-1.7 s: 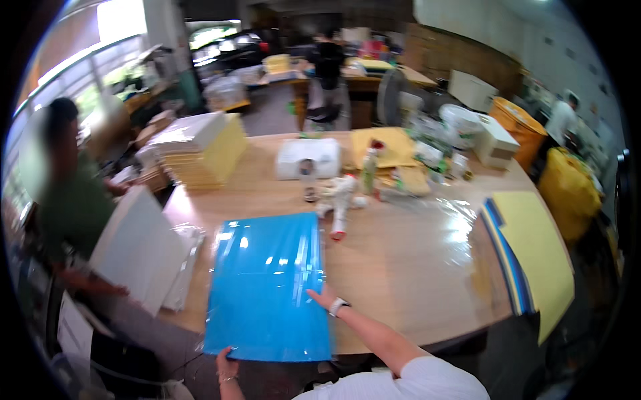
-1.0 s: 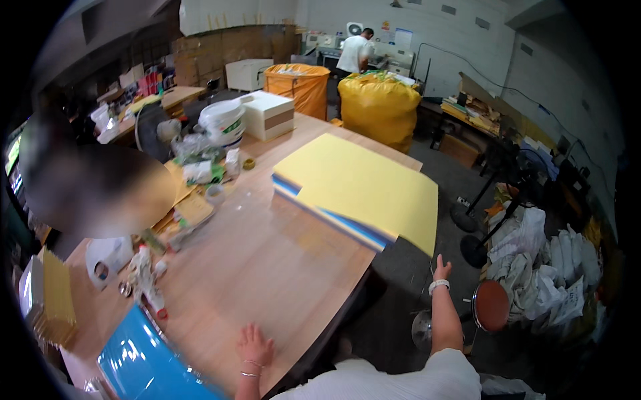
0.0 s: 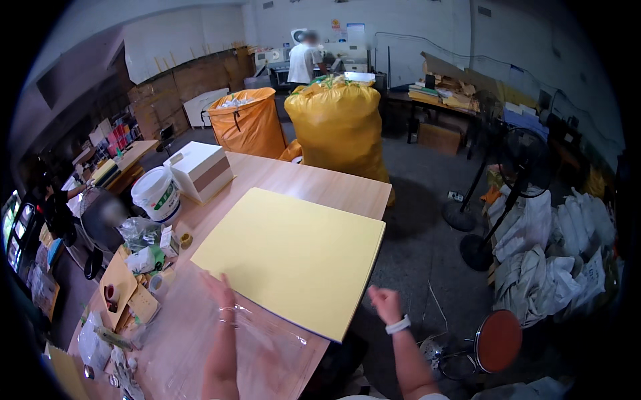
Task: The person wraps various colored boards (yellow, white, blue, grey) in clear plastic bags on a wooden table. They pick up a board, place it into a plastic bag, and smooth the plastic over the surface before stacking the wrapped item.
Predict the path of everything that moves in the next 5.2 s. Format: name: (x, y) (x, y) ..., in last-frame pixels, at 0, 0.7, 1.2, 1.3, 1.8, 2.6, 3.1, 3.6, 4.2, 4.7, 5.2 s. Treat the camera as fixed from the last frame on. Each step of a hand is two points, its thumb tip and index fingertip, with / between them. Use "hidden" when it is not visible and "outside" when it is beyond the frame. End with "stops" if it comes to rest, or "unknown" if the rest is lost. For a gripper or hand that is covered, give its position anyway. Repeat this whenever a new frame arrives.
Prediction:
bundle of yellow boards: (292, 258) (292, 262) (281, 267) (281, 267) (274, 261) (282, 266) (287, 267) (288, 266) (289, 270) (280, 265) (285, 249)
left hand: (217, 275)/(202, 271) (174, 259)/(185, 258) (172, 291)/(176, 289) (189, 320)/(194, 318) outside/(243, 399) outside outside outside outside (330, 339)/(326, 318) (263, 288)/(277, 283)
right hand: (369, 288)/(373, 300) (388, 221)/(378, 227) (395, 249)/(392, 245) (360, 296)/(357, 288) (344, 330)/(337, 313) (357, 335)/(335, 318) (358, 331)/(335, 316) (359, 330)/(335, 316) (357, 331)/(341, 320) (356, 330)/(339, 315) (363, 295)/(352, 291)

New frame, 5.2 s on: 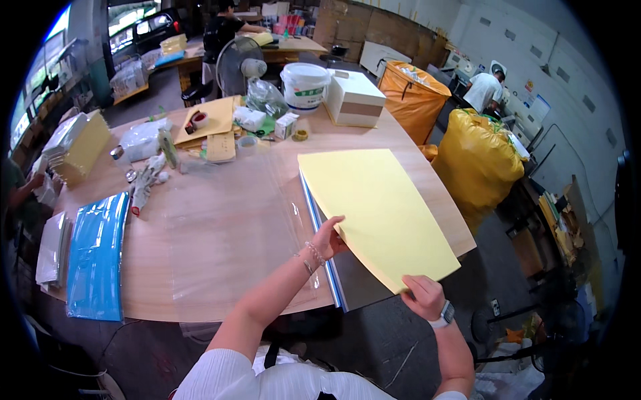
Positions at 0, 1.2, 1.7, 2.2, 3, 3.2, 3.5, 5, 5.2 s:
bundle of yellow boards: (381, 212) (321, 335) (298, 353) (282, 360) (291, 331) (292, 327) (286, 315) (240, 276) (241, 278)
clear plastic bag: (240, 235) (240, 235) (240, 242) (238, 237) (219, 228) (215, 231) (214, 219) (231, 220) (234, 235)
left hand: (343, 221)/(353, 229) (256, 349)/(263, 347) (218, 293)/(214, 291) (216, 276)/(211, 272) (174, 287)/(179, 289) (179, 305)/(173, 292) (161, 272)/(174, 272) (187, 270)/(189, 265) (186, 283)/(189, 279)
right hand: (407, 294)/(406, 283) (384, 361)/(377, 370) (356, 364)/(362, 371) (339, 363)/(352, 370) (345, 337)/(354, 347) (347, 338)/(357, 350) (336, 329)/(344, 340) (292, 258)/(298, 264) (293, 273)/(300, 277)

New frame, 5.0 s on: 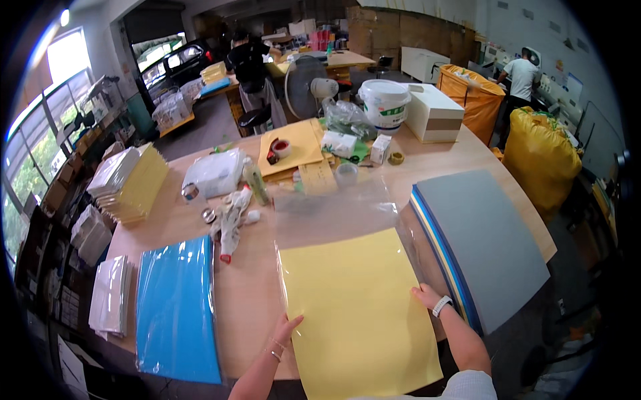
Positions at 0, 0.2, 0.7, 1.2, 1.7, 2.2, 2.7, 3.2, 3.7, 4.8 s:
bundle of yellow boards: (356, 312) (357, 318) (345, 291) (347, 291) (342, 308) (339, 310) (355, 322) (356, 316) (346, 307) (347, 298)
clear plastic bag: (340, 255) (347, 274) (344, 284) (347, 291) (340, 314) (337, 316) (356, 326) (358, 318) (347, 308) (347, 298)
left hand: (303, 316)/(301, 310) (303, 332)/(303, 326) (304, 363)/(303, 356) (309, 379)/(306, 379) (297, 391)/(308, 395) (287, 391)/(299, 393) (284, 390)/(288, 386) (274, 371)/(275, 375) (276, 369)/(275, 371) (297, 389)/(286, 385)
right hand: (412, 289)/(416, 292) (416, 303)/(420, 305) (421, 332)/(422, 333) (437, 336)/(440, 326) (323, 396)/(326, 390) outside (436, 361)/(431, 356) (429, 343)/(429, 346) (429, 339)/(433, 338) (418, 339)/(424, 340)

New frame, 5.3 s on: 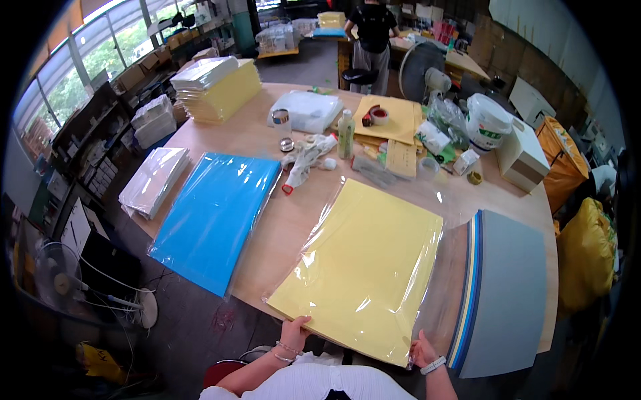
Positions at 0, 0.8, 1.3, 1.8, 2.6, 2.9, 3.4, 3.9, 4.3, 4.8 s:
bundle of yellow boards: (363, 268) (210, 222) (211, 205) (223, 207) stops
bundle of grey boards: (509, 290) (509, 290) (509, 290) (509, 290) (505, 307) (502, 308) (514, 291) stops
clear plastic bag: (363, 268) (210, 222) (211, 205) (223, 207) stops
left hand: (309, 317)/(308, 311) (161, 265)/(162, 251) (177, 250)/(162, 235) (217, 258)/(216, 247) (344, 272)/(354, 257) (334, 292)/(354, 274) (417, 357)/(422, 356) (490, 353)/(490, 357) (486, 357)/(490, 359) (477, 364)/(479, 350)
right hand: (422, 329)/(403, 339) (274, 236)/(285, 234) (251, 220)/(264, 224) (420, 350)/(424, 351) (462, 379)/(478, 372) (462, 379)/(477, 373) (505, 371)/(512, 359) (496, 369)/(503, 358) (490, 373)/(499, 360) (495, 371)/(502, 358)

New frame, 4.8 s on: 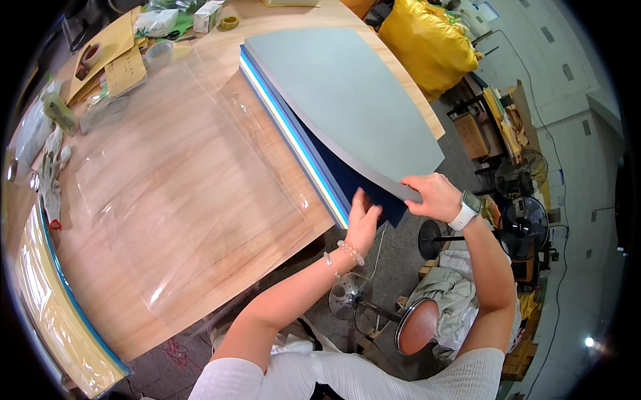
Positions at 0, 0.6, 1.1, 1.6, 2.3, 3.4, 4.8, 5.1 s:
bundle of grey boards: (349, 102) (378, 106) (366, 103) (342, 113) (327, 317) (281, 345) (261, 271) (259, 269)
clear plastic bag: (190, 195) (190, 195) (190, 195) (190, 195) (190, 195) (191, 179) (149, 162) (155, 167)
left hand: (378, 207)/(366, 189) (360, 146)/(353, 141) (304, 112)/(305, 113) (295, 158)/(282, 140) (310, 378)/(328, 372) (173, 247)/(167, 249) (119, 265)/(122, 269) (148, 288)/(149, 293)
right hand: (411, 203)/(405, 183) (410, 232)/(406, 226) (439, 154)/(413, 156) (398, 95)/(395, 111) (415, 256)/(421, 268) (345, 318)/(358, 316) (337, 242)/(351, 247) (338, 245)/(352, 253)

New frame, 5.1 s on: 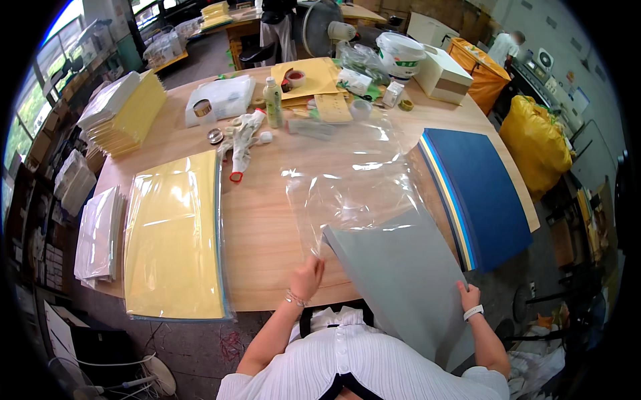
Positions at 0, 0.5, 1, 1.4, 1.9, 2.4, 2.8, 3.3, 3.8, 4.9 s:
bundle of grey boards: (406, 280) (397, 281) (402, 276) (372, 248) (361, 216) (364, 229) (363, 221) (363, 222) (363, 226) (371, 236)
clear plastic bag: (351, 185) (350, 181) (365, 188) (351, 158) (339, 149) (348, 193) (358, 216) (357, 224) (360, 228) (356, 232)
left hand: (320, 260)/(315, 265) (303, 225)/(300, 235) (302, 244)/(317, 248) (317, 204)/(309, 197) (301, 180)/(295, 172) (310, 232)/(307, 226) (311, 291)/(311, 285) (310, 308)/(302, 303) (299, 320)/(308, 329) (292, 319)/(298, 313)
right hand: (458, 283)/(463, 294) (451, 286)/(460, 298) (450, 289)/(458, 303) (433, 244)/(437, 257) (404, 163)/(403, 164) (413, 213)/(416, 220) (424, 270)/(425, 272) (431, 293)/(433, 283) (365, 315)/(366, 311) (435, 294)/(436, 285)

